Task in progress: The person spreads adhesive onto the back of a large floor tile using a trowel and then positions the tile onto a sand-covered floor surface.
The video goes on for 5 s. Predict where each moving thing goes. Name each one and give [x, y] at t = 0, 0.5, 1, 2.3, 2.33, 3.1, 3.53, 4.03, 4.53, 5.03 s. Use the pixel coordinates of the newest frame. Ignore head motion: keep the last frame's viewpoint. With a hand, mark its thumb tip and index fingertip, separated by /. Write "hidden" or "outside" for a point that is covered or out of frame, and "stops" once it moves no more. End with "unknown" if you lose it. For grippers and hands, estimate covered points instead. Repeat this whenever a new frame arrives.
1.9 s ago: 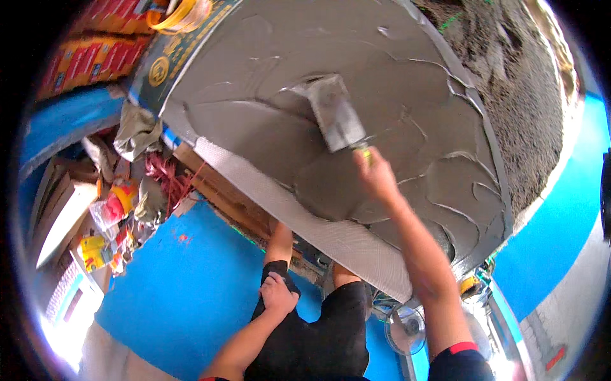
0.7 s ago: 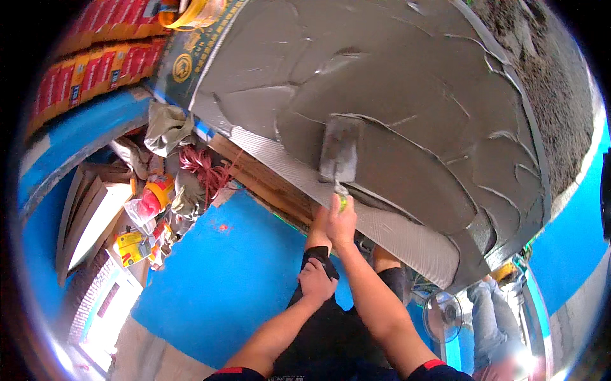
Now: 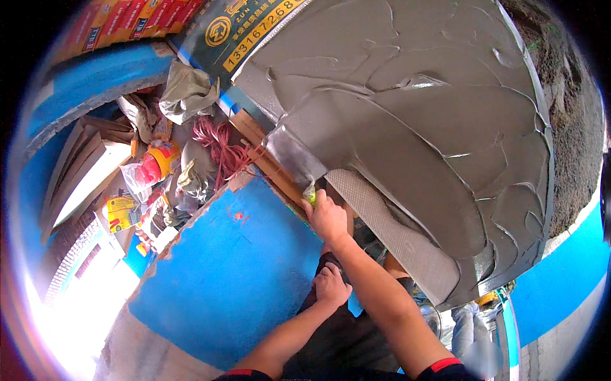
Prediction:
metal trowel with yellow-green handle: [297, 163] [289, 131] [321, 175] [475, 242] [470, 247] [436, 303] [411, 314] [442, 303] [483, 253] [484, 285]
left hand: [346, 283]/[326, 264] [345, 285]/[326, 265] [349, 278]/[329, 254] [318, 250]/[309, 219] [318, 249]/[309, 217] [321, 246]/[321, 218] [331, 253]/[334, 227] [327, 251]/[336, 219] [333, 257]/[338, 227] [331, 256]/[329, 232]
right hand: [303, 202]/[320, 200] [296, 171]/[313, 170] [326, 216]/[341, 212] [463, 234]/[454, 236] [460, 241]/[451, 242] [428, 302]/[422, 300] [405, 311]/[400, 310] [437, 303]/[432, 296] [471, 265]/[462, 262] [477, 291]/[470, 291]

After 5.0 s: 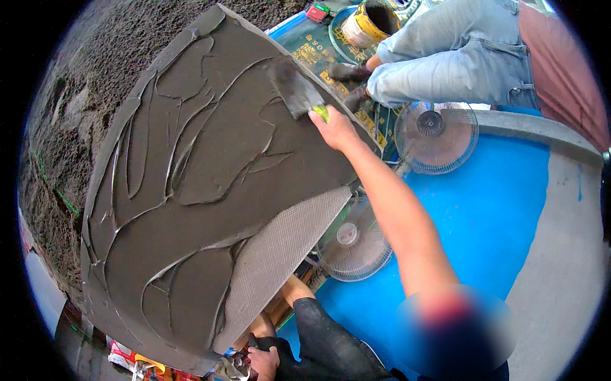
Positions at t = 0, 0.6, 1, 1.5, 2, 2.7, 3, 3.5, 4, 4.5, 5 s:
metal trowel with yellow-green handle: [301, 94] [299, 132] [217, 45] [267, 77] [252, 223] [246, 262] [213, 233] [201, 249] [235, 306] [259, 330] [244, 336]
left hand: [271, 350]/[251, 352] [279, 346]/[259, 351] [284, 342]/[264, 351] [293, 342]/[272, 337] [295, 345]/[273, 349] [296, 344]/[276, 349] [298, 342]/[279, 347] [308, 334]/[293, 341] [327, 312]/[317, 321] [327, 310]/[318, 317] [327, 308]/[319, 315]
right hand: [312, 114]/[325, 114] [296, 153]/[292, 163] [222, 63]/[241, 64] [285, 90]/[298, 96] [288, 225]/[291, 207] [277, 259]/[274, 244] [239, 244]/[248, 230] [229, 257]/[229, 243] [260, 310]/[258, 299] [279, 331]/[273, 322] [263, 337]/[257, 330]

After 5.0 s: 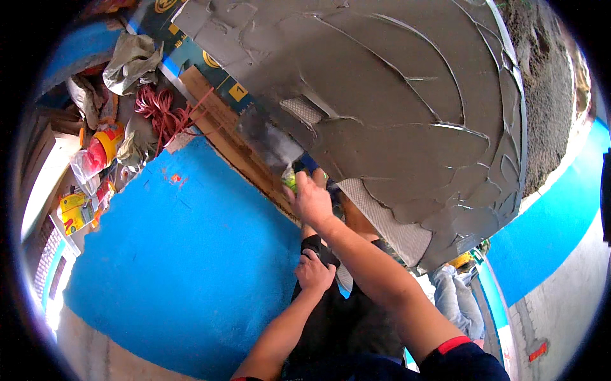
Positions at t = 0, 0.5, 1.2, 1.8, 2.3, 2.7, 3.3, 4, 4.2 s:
metal trowel with yellow-green handle: [274, 149] [298, 101] [395, 219] [447, 247] [393, 252] [362, 261] [378, 264] [453, 227] [407, 235]
left hand: [329, 264]/[304, 251] [320, 267]/[301, 251] [305, 262]/[284, 243] [302, 255]/[286, 233] [304, 260]/[292, 240] [303, 259]/[290, 237] [301, 260]/[287, 236] [304, 263]/[289, 240] [305, 264]/[288, 242]
right hand: [287, 189]/[301, 184] [278, 154]/[294, 146] [371, 234]/[374, 238] [433, 265]/[436, 265] [395, 276]/[401, 270] [367, 286]/[371, 279] [365, 280]/[367, 277] [443, 252]/[446, 249] [408, 264]/[415, 254]

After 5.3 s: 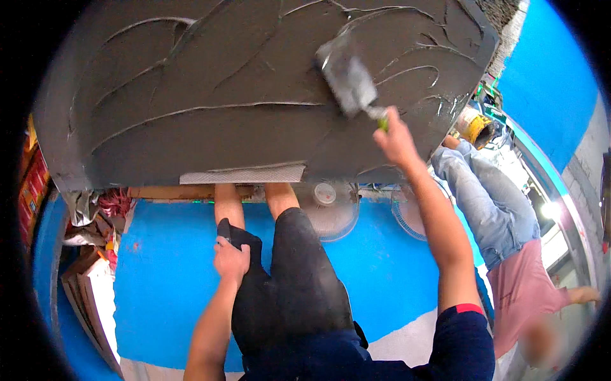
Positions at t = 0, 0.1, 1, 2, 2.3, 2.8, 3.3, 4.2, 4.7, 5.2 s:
metal trowel with yellow-green handle: [352, 85] [325, 124] [264, 158] [214, 192] [209, 168] [207, 173] [332, 174] [352, 186] [343, 190] [324, 187]
left hand: [242, 247]/[216, 239] [242, 248]/[216, 239] [244, 248]/[218, 241] [260, 246]/[233, 244] [259, 247]/[234, 244] [254, 248]/[231, 245] [249, 249]/[225, 243] stops
right hand: [378, 132]/[386, 117] [358, 167]/[362, 148] [297, 192]/[296, 181] [245, 220]/[242, 206] [239, 208]/[233, 195] [239, 209]/[235, 196] [353, 204]/[354, 192] [346, 220]/[354, 209] [366, 215]/[369, 204] [354, 205]/[352, 198]

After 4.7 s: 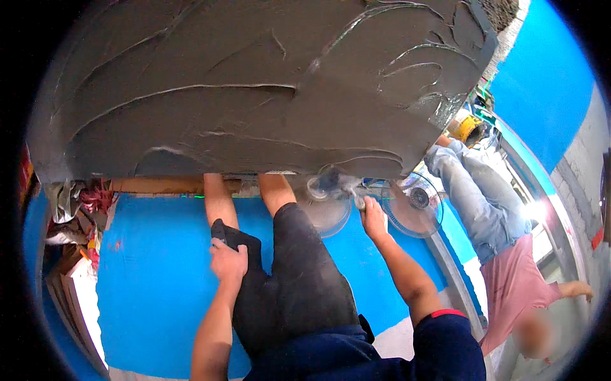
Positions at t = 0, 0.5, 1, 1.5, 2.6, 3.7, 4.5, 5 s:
metal trowel with yellow-green handle: [339, 184] [320, 181] [386, 135] [131, 66] [348, 108] [504, 188] hidden hidden
left hand: [239, 248]/[211, 241] [240, 248]/[212, 241] [253, 240]/[225, 235] [241, 236]/[214, 230] [194, 227]/[171, 215] [164, 276]/[149, 263] [138, 263]/[139, 256] [103, 270]/[109, 267]
right hand: [362, 210]/[365, 199] [351, 200]/[349, 193] [395, 179]/[401, 162] [149, 112]/[159, 93] [333, 138]/[349, 140] [501, 207]/[495, 211] [310, 214]/[312, 214] [222, 217]/[227, 215]

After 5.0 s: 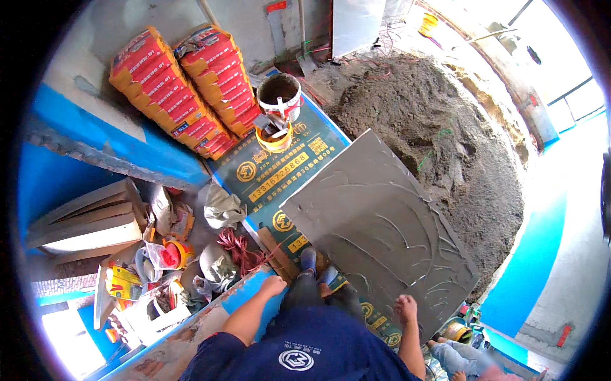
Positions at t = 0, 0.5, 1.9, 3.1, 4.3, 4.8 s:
left hand: [284, 283]/[280, 286] [265, 260]/[262, 263] [258, 156]/[263, 159] [277, 142]/[277, 145] [272, 127]/[271, 129] [272, 132]/[271, 134]
right hand: [400, 297]/[400, 298] [395, 289]/[396, 290] [312, 266]/[309, 266] [103, 36]/[126, 48] [292, 177]/[272, 164] [334, 247]/[345, 243]

